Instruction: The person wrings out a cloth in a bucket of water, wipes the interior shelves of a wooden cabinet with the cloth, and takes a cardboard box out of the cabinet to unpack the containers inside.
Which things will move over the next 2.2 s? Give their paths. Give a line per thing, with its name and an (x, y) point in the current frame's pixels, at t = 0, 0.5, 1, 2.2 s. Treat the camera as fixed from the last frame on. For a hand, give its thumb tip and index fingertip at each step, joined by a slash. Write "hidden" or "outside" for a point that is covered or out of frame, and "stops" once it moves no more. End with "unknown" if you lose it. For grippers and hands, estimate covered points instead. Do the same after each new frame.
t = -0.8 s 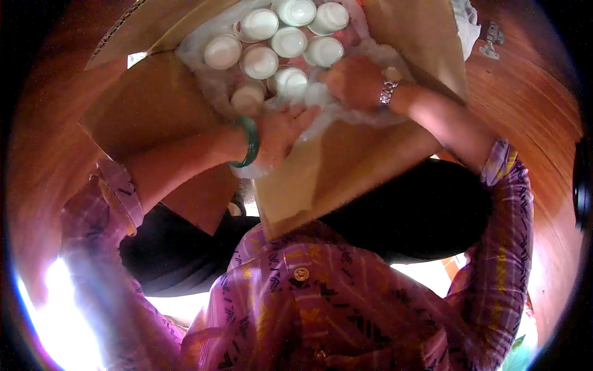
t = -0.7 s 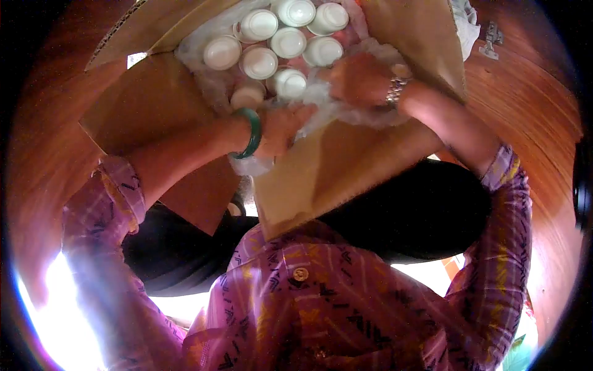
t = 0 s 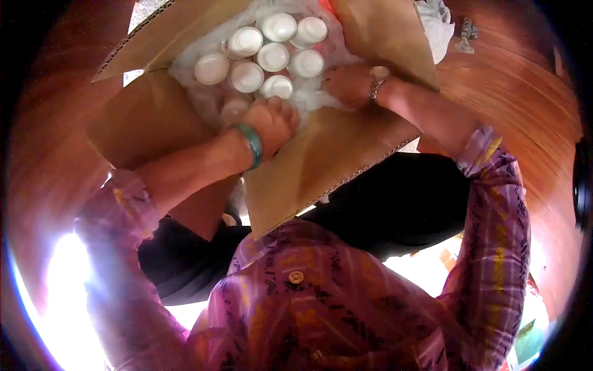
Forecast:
translucent white plastic liner bag: (306, 93) (300, 95) (302, 94) (353, 33)
left hand: (276, 135)/(293, 110) (269, 145)/(281, 141) (262, 141)/(262, 137) unknown
right hand: (343, 97)/(335, 91) (348, 112)/(349, 105) (336, 95)/(339, 89) unknown

